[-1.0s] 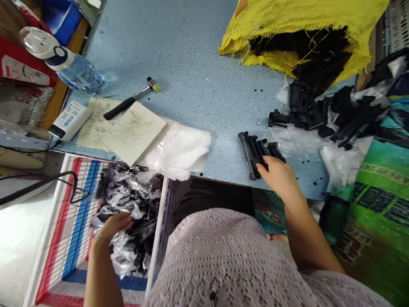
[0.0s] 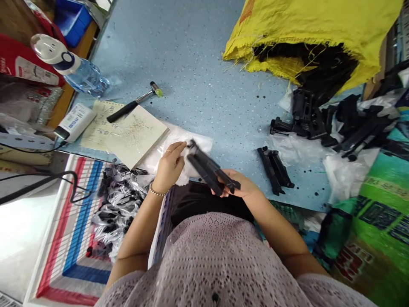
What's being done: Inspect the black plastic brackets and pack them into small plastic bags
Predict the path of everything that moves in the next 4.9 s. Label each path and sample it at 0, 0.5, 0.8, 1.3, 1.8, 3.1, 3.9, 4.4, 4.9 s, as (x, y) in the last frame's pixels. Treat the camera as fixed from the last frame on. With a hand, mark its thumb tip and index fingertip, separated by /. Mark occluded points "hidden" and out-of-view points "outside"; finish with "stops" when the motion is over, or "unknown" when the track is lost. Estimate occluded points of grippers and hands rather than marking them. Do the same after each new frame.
black plastic bracket: (210, 169) (198, 156) (187, 161) hidden hidden hidden hidden hidden hidden
black plastic bracket: (275, 170) (275, 170) (275, 170) (271, 168) (264, 169) (205, 170) (156, 190) hidden hidden
small clear plastic bag: hidden hidden hidden (186, 154) (186, 154) (186, 154) (171, 177) hidden hidden
left hand: (179, 157)/(187, 143) (183, 176)/(196, 160) (200, 190)/(208, 174) (126, 228)/(117, 238) (156, 205)/(161, 200) (183, 168)/(190, 149) (181, 216)/(187, 203) (113, 233)/(108, 234) (136, 217)/(134, 217)
right hand: (216, 176)/(212, 182) (204, 168)/(206, 156) (200, 175)/(202, 172) (266, 170)/(265, 165) (268, 177)/(266, 172) (209, 178)/(207, 176) (200, 186)/(197, 183) (210, 166)/(212, 163) (208, 167)/(209, 165)

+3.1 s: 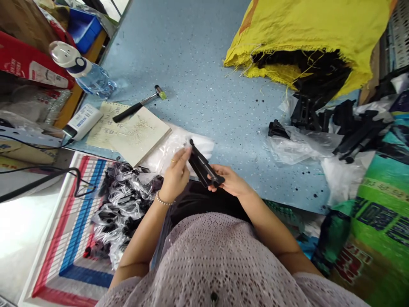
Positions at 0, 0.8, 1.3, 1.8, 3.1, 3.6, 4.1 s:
black plastic bracket: (204, 166) (166, 178) hidden hidden hidden hidden hidden
small clear plastic bag: (187, 153) (172, 173) hidden hidden hidden hidden hidden
yellow woven sack: (310, 32) (310, 32) (310, 32) (310, 32) outside outside outside
left hand: (184, 166)/(191, 148) (181, 211)/(187, 197) (112, 231)/(108, 232) (136, 216)/(134, 216) outside (250, 35)/(238, 46) unknown
right hand: (208, 176)/(207, 174) (199, 184)/(197, 181) (210, 166)/(212, 163) (208, 167)/(209, 165) outside/(358, 4) (359, 37)/(351, 51) (343, 20)/(341, 18)

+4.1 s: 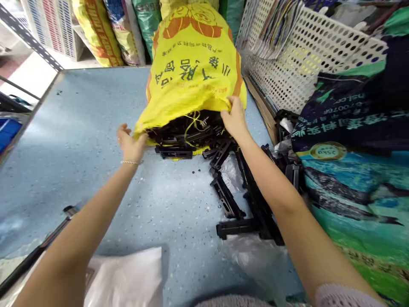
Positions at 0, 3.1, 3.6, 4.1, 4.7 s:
yellow woven sack: (194, 72) (176, 118) (148, 110) (126, 116) (140, 96)

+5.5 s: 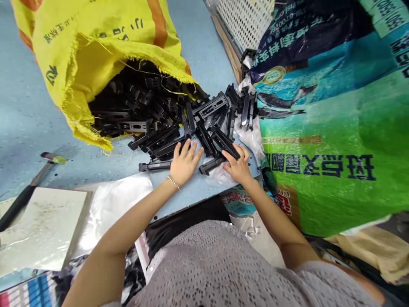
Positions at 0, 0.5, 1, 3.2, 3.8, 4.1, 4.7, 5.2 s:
black plastic bracket: (158, 166) (174, 148) (179, 161) (162, 185) (170, 198) stops
black plastic bracket: hidden hidden hidden hidden (130, 177) (147, 195) (127, 190) (113, 196)
pile of black plastic brackets: (217, 142) (231, 110) stops
left hand: (197, 159)/(204, 150) (186, 145)/(188, 134) (175, 163)/(177, 153) (166, 185)/(159, 171) (134, 171)/(149, 157) (153, 184)/(161, 182) (134, 193)/(140, 183) (126, 193)/(124, 181)
right hand: (223, 163)/(222, 152) (232, 136)/(227, 120) (210, 154)/(205, 141) (169, 159)/(167, 158) (173, 185)/(169, 180) (151, 174)/(160, 170) (158, 202)/(173, 214) (151, 199)/(167, 207)

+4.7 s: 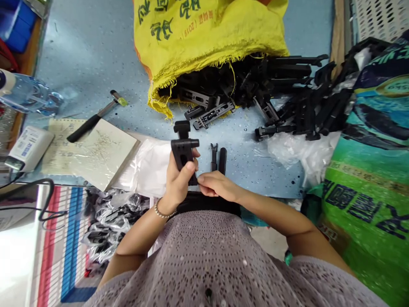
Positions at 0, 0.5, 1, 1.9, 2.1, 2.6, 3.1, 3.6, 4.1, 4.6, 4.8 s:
black plastic bracket: (185, 153) (174, 153) (185, 160) (204, 166) (209, 167) (239, 176) stops
black plastic bracket: (215, 113) (215, 113) (215, 113) (211, 118) (211, 115) (203, 156) (187, 155) (207, 166) (222, 176) stops
black plastic bracket: (195, 97) (195, 97) (195, 97) (195, 97) (195, 97) (195, 97) (195, 97) (199, 93) (189, 141) (197, 150) (199, 149)
left hand: (192, 159)/(192, 151) (185, 156)/(180, 143) (185, 145)/(192, 144) (210, 170)/(201, 152) (208, 165)/(197, 145) (204, 162)/(200, 143) (191, 161)/(182, 141) (202, 168)/(198, 157) (185, 140)/(195, 136) (196, 141)/(200, 142) (192, 140)/(198, 149)
right hand: (199, 176)/(206, 193) (196, 171)/(203, 185) (195, 188)/(200, 186) (211, 120)/(206, 123) (212, 115)/(208, 114) (208, 130)/(212, 138) (211, 153)/(214, 163) (205, 99)/(201, 87) (210, 143)/(207, 153) (203, 162)/(208, 163) (199, 181)/(207, 182)

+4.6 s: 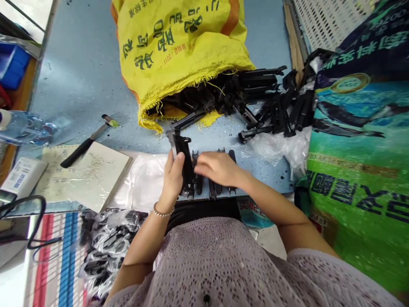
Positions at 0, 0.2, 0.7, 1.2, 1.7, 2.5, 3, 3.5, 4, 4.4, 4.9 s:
small clear plastic bag: (147, 181) (147, 181) (147, 181) (147, 181) (147, 181) (147, 181) (147, 181) (157, 177) (152, 179) (148, 179) (117, 250)
black plastic bracket: (231, 162) (231, 162) (233, 169) (230, 171) (230, 171) (238, 167) (237, 150) stops
black plastic bracket: (215, 183) (215, 183) (215, 183) (215, 183) (215, 183) (220, 174) (224, 150) stops
black plastic bracket: (182, 159) (184, 158) (196, 174) (194, 151) stops
black plastic bracket: (190, 119) (190, 119) (190, 119) (174, 123) (178, 169) (181, 177) (181, 172) (192, 162) (172, 162) (173, 185) (112, 267)
left hand: (182, 151)/(187, 151) (179, 151)/(187, 158) (195, 167)/(186, 156) (184, 163)/(167, 145) (191, 172)/(173, 150) (185, 169)/(183, 163) (174, 166)/(172, 156) (161, 176)/(164, 180) (146, 183)/(156, 172) (155, 195)/(156, 175) (107, 285)/(115, 263)
right hand: (192, 169)/(198, 170) (191, 188)/(200, 189) (224, 161)/(220, 151) (178, 124)/(175, 120) (183, 156)/(187, 155) (213, 175)/(215, 164) (193, 190)/(192, 168) (197, 180)/(194, 172) (180, 176)/(176, 172) (183, 186)/(179, 197) (187, 174)/(186, 163)

